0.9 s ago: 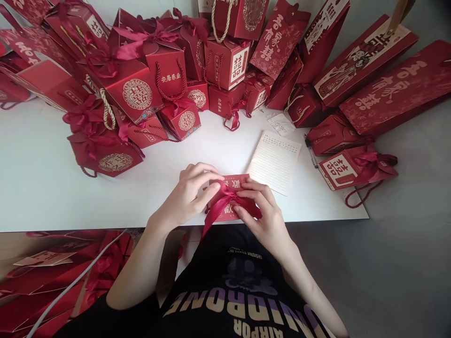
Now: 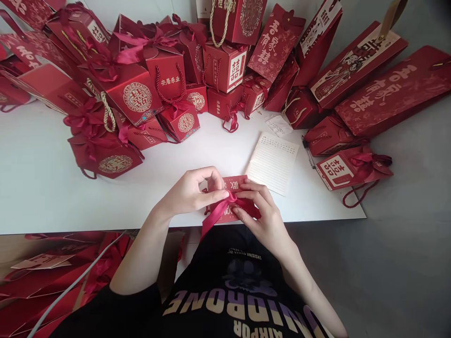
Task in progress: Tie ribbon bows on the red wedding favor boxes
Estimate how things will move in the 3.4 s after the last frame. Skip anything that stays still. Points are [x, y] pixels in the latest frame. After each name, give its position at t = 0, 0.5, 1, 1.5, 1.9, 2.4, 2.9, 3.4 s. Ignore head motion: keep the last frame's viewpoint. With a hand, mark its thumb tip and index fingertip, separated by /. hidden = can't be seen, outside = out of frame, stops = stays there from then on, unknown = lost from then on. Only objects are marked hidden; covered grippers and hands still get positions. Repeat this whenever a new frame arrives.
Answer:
left hand: [227, 191]/[218, 193] [224, 194]/[227, 192] [215, 188]/[222, 186] [217, 190]/[220, 189] [223, 188]/[224, 189] [224, 193]/[229, 185] [220, 191]/[225, 194] [222, 188]/[223, 191]
right hand: [236, 208]/[234, 197] [235, 198]/[233, 198] [232, 193]/[230, 196] [238, 193]/[235, 195] [237, 192]/[235, 195] [238, 190]/[233, 197] [241, 187]/[239, 189] [256, 199]/[256, 215]

